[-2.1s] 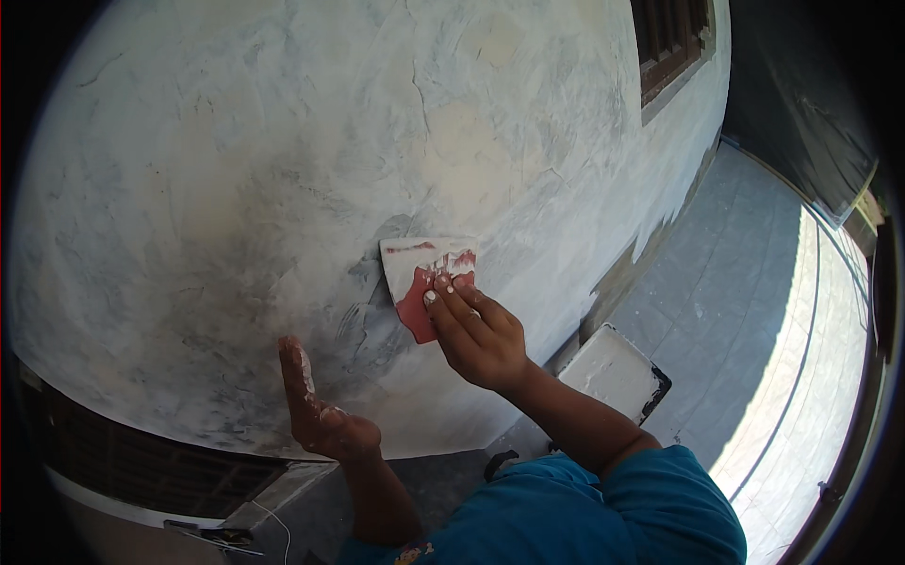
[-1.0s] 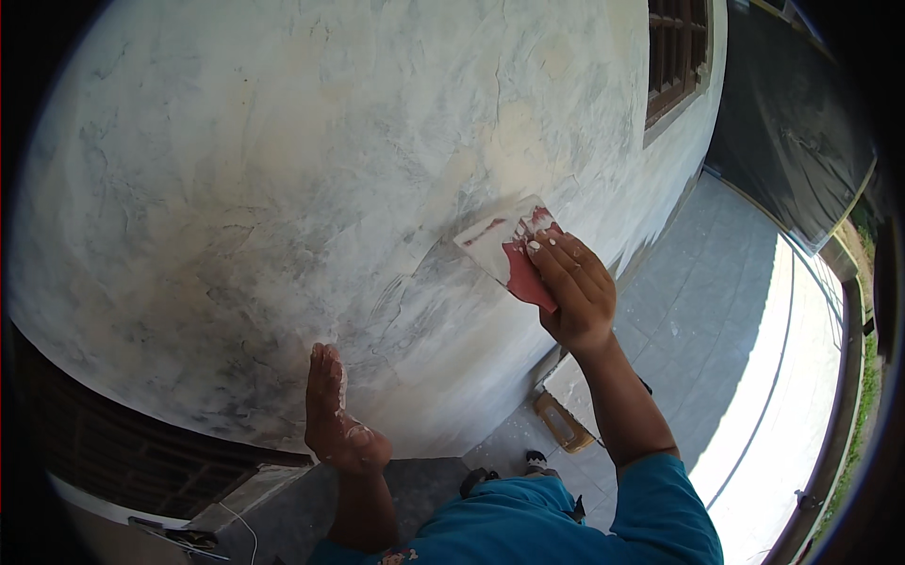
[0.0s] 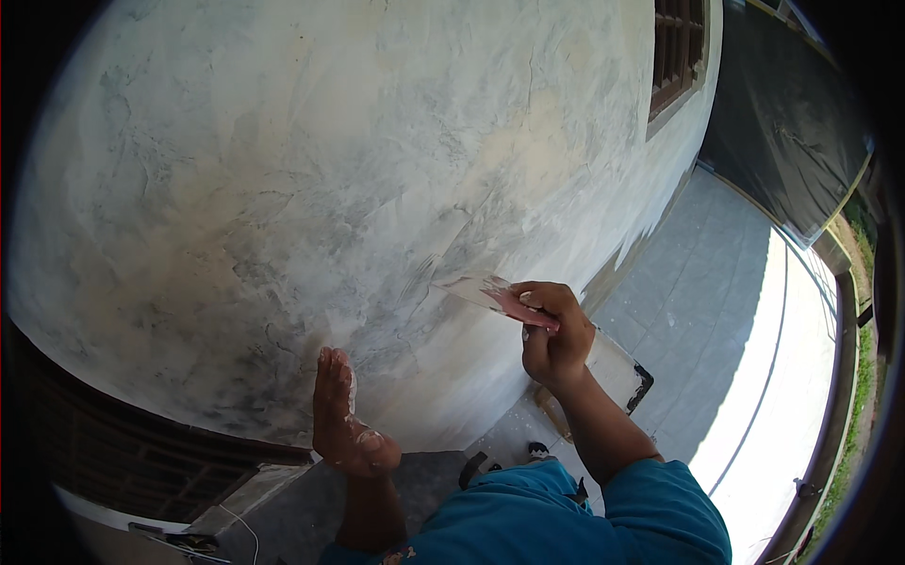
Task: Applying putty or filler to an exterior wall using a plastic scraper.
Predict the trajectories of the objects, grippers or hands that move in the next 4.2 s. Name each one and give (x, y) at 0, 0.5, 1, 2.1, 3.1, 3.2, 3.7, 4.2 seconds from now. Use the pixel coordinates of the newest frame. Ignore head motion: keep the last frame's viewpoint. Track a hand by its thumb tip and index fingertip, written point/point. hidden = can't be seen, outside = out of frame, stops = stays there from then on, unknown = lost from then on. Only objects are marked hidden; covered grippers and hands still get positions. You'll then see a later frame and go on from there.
red plastic putty scraper: (495, 298) (527, 208) (507, 259) (487, 306) (620, 414) (624, 414) (610, 400) (592, 396)
left hand: (358, 435)/(338, 359) (360, 440)/(341, 368) (419, 416)/(380, 342) (399, 351)/(369, 299) (532, 408)/(523, 375) (544, 411)/(532, 387) (548, 424)/(551, 432) (558, 416)/(567, 424)
right hand: (524, 309)/(523, 294) (578, 210)/(559, 193) (526, 294)/(514, 278) (496, 329)/(479, 322) (625, 421)/(625, 413) (630, 420)/(629, 415) (618, 399)/(620, 395) (600, 389)/(600, 384)

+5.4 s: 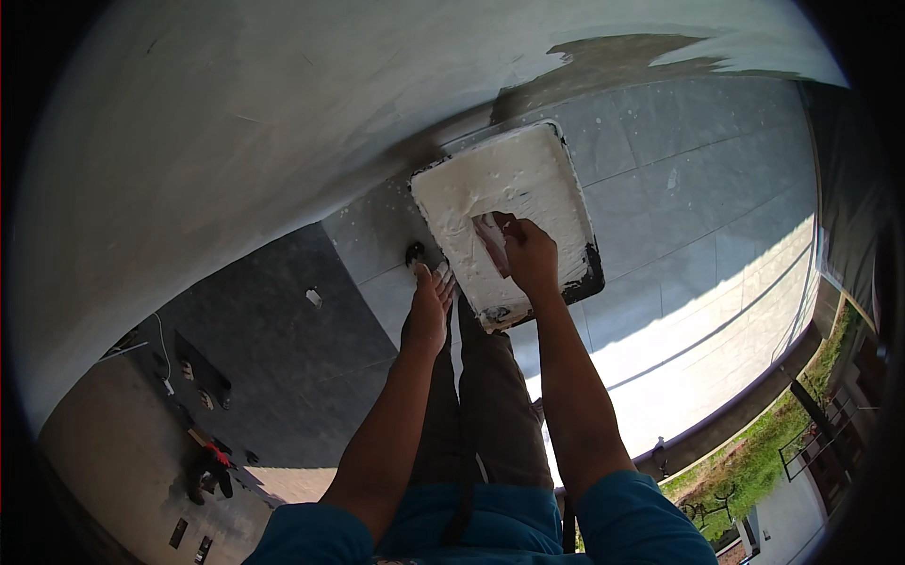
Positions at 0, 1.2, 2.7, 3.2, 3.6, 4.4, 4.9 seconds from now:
red plastic putty scraper: (493, 242) (476, 256) (473, 254) (472, 255) (487, 248) (487, 260) (505, 259)
right hand: (507, 232)/(508, 224) (497, 255)/(498, 246) (487, 250)/(491, 244) (484, 256)/(490, 251) (498, 253)/(502, 246) (497, 258)/(506, 257) (513, 259)/(521, 256)

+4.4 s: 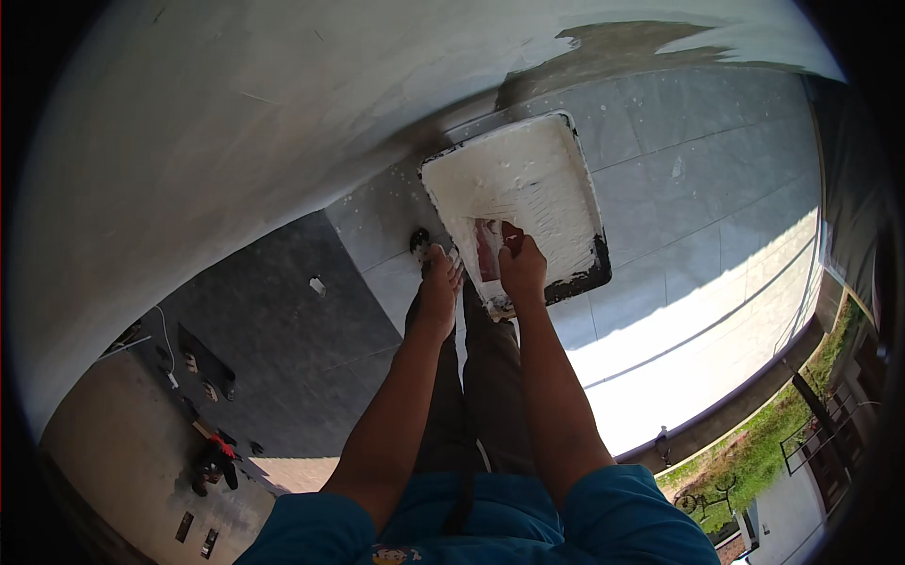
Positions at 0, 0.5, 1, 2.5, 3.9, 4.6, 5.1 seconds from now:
red plastic putty scraper: (493, 247) (512, 246) (504, 245) (514, 230) (497, 246) (514, 236) (523, 232)
left hand: (433, 243)/(450, 251) (440, 246)/(452, 249) (447, 244)/(452, 251) (442, 245)/(455, 253) (470, 277)/(468, 267) (470, 279)/(469, 265) (472, 271)/(471, 267)
right hand: (504, 245)/(513, 244) (520, 247)/(528, 244) (520, 240)/(525, 231) (524, 247)/(531, 242) (516, 243)/(516, 237) (530, 242)/(525, 232) (539, 245)/(537, 230)

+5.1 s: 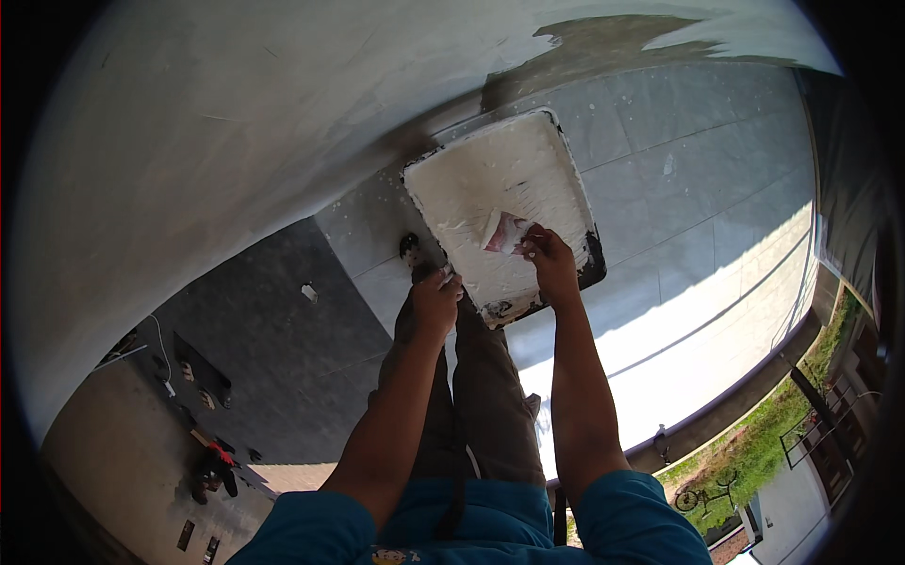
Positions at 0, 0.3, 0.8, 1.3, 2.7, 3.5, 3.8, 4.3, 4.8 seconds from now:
red plastic putty scraper: (509, 234) (511, 237) (514, 236) (525, 237) (852, 274) hidden hidden hidden hidden
left hand: (459, 274)/(458, 270) (458, 275)/(457, 275) (458, 277)/(457, 270) (436, 276)/(439, 267) unknown
right hand: (526, 246)/(524, 231) (529, 246)/(528, 233) (529, 247)/(530, 234) (537, 249)/(533, 239) (715, 449)/(767, 377) unknown

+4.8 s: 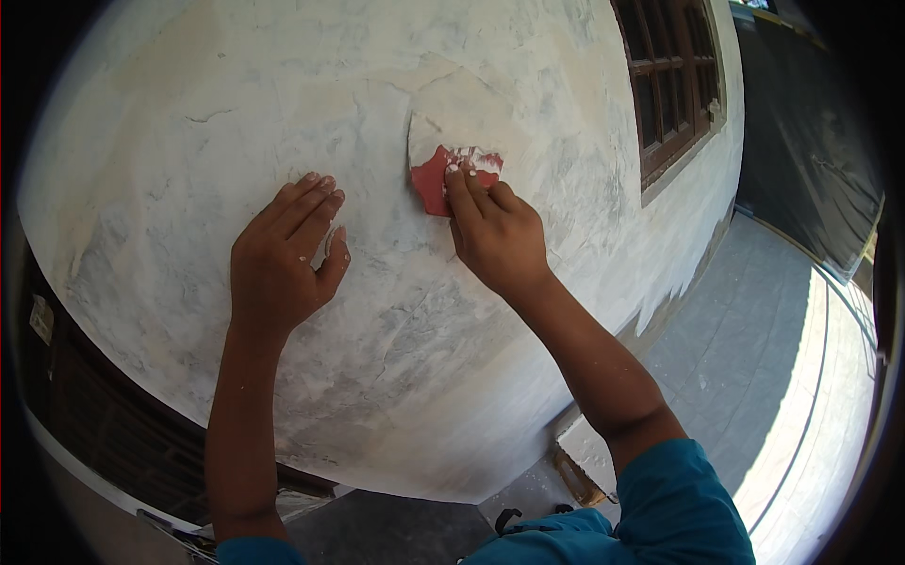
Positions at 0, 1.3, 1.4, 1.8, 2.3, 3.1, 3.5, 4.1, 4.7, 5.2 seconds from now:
red plastic putty scraper: (451, 167) (426, 352) (445, 289) (437, 347) (424, 280) (427, 347) (519, 182) (425, 261) (467, 226) (420, 312)
right hand: (463, 203)/(454, 169) (448, 376)/(433, 355) (485, 314)/(470, 293) (457, 373)/(443, 348) (437, 313)/(427, 277) (466, 360)/(458, 347) (537, 182)/(546, 182) (456, 259)/(464, 258) (488, 217)/(493, 217) (436, 340)/(424, 312)

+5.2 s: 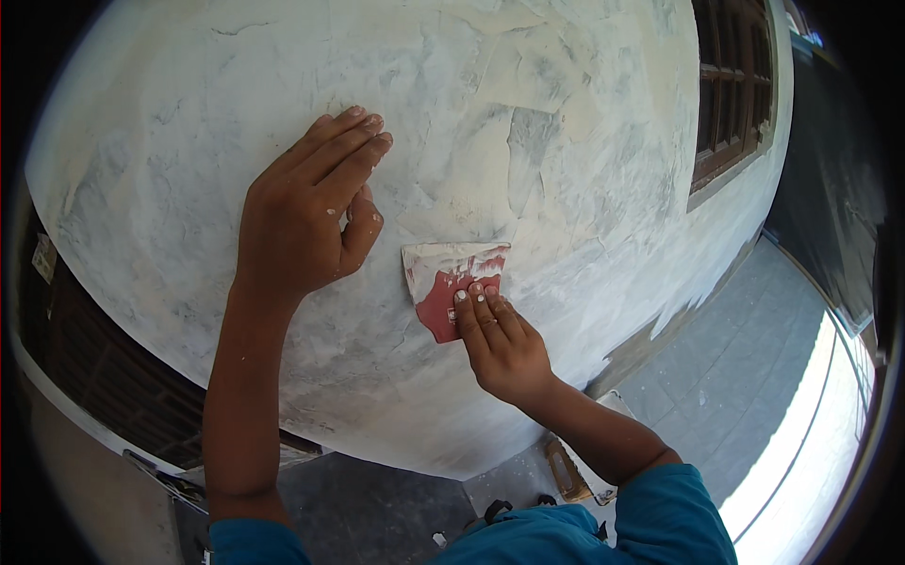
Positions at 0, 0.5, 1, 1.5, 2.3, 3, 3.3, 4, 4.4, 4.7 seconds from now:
red plastic putty scraper: (454, 284) (473, 245) (460, 207) (508, 159) (451, 369) (483, 286) (519, 202) (439, 297) (601, 105) (467, 353)
right hand: (466, 317)/(459, 285) (473, 282)/(473, 249) (478, 252)/(470, 221) (522, 216)/(514, 179) (472, 392)/(463, 367) (518, 319)/(513, 291) (524, 250)/(524, 215) (442, 344)/(439, 306) (606, 172)/(614, 133) (493, 355)/(487, 324)

